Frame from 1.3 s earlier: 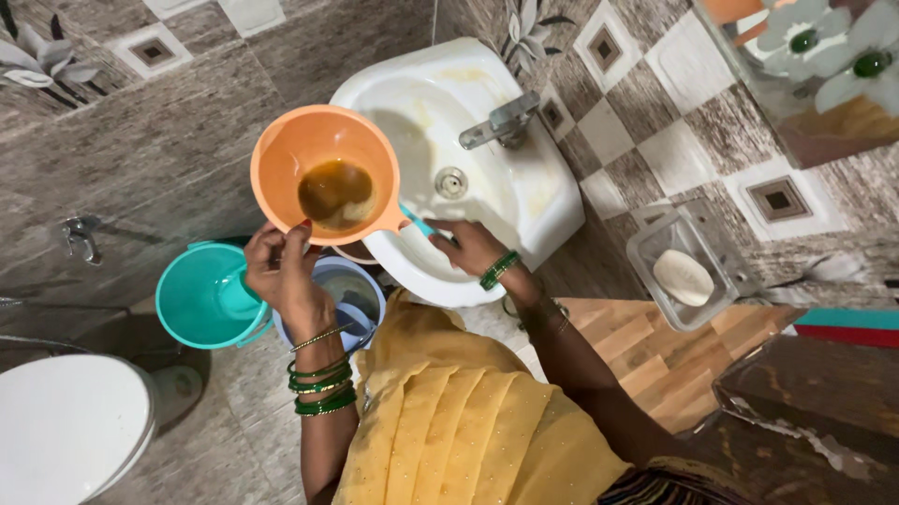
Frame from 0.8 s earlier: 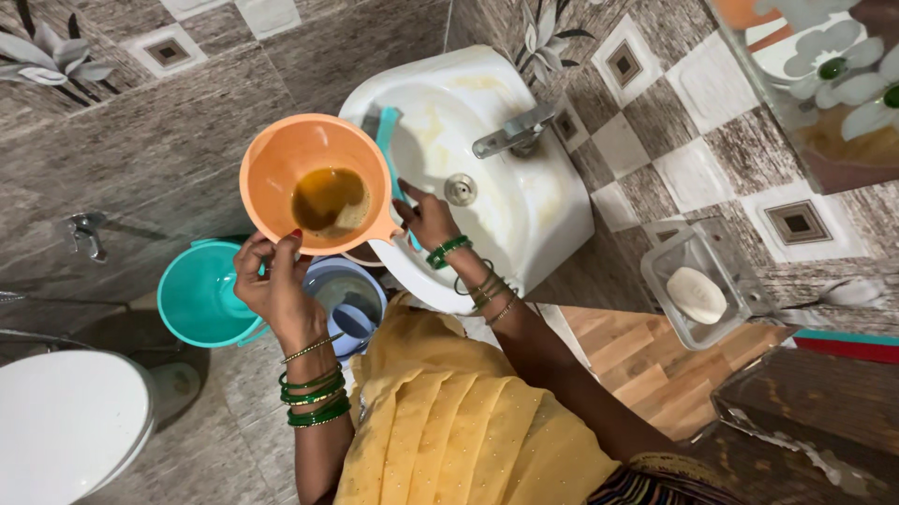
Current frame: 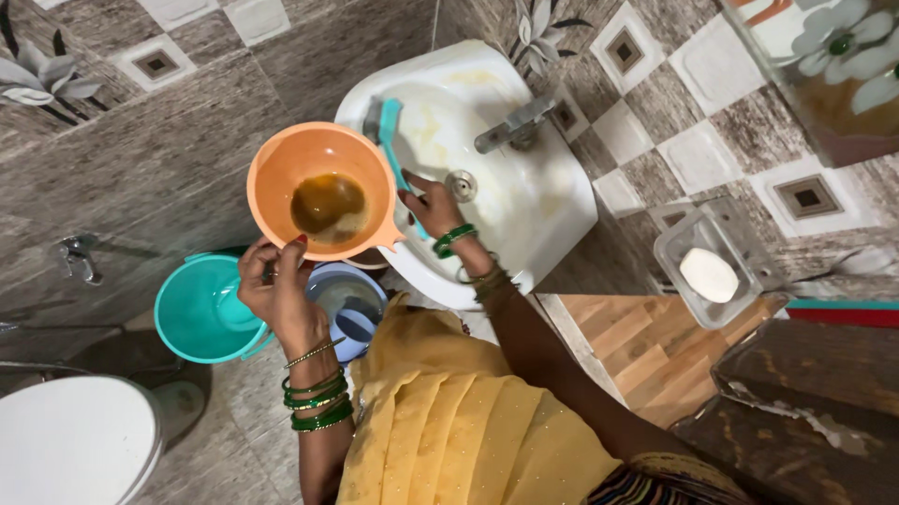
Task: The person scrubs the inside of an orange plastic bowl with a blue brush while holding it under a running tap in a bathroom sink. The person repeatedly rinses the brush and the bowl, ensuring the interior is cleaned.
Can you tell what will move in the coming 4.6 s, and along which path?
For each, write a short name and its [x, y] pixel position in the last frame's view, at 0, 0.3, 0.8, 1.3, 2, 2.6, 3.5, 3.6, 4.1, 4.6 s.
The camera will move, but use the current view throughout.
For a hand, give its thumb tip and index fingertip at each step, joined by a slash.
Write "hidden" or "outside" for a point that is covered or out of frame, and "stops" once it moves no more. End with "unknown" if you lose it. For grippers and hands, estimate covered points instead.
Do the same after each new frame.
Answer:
orange plastic bowl: [322, 191] [325, 181] [322, 189] [332, 225] [339, 230] [357, 229] [359, 214] [353, 213] [360, 214] [355, 198]
turquoise scrub brush: [396, 166] [429, 226] [436, 240] [413, 206] [417, 206] [438, 246] [455, 260] [453, 252] [427, 150] [456, 151]
left hand: [297, 241]/[289, 258] [298, 234]/[291, 244] [289, 237]/[283, 257] [290, 259]/[291, 278] [312, 281]/[316, 297] [317, 274]/[322, 290] [320, 260]/[325, 279] [317, 259]/[322, 277] [318, 256]/[322, 263] [310, 236]/[316, 246]
right hand: [398, 192]/[399, 167] [456, 252]/[441, 228] [459, 265]/[444, 242] [427, 225]/[419, 205] [434, 221]/[424, 207] [452, 258]/[439, 242] [473, 278]/[462, 259] [471, 268]/[461, 252] [433, 188]/[439, 154] [465, 195]/[466, 160]

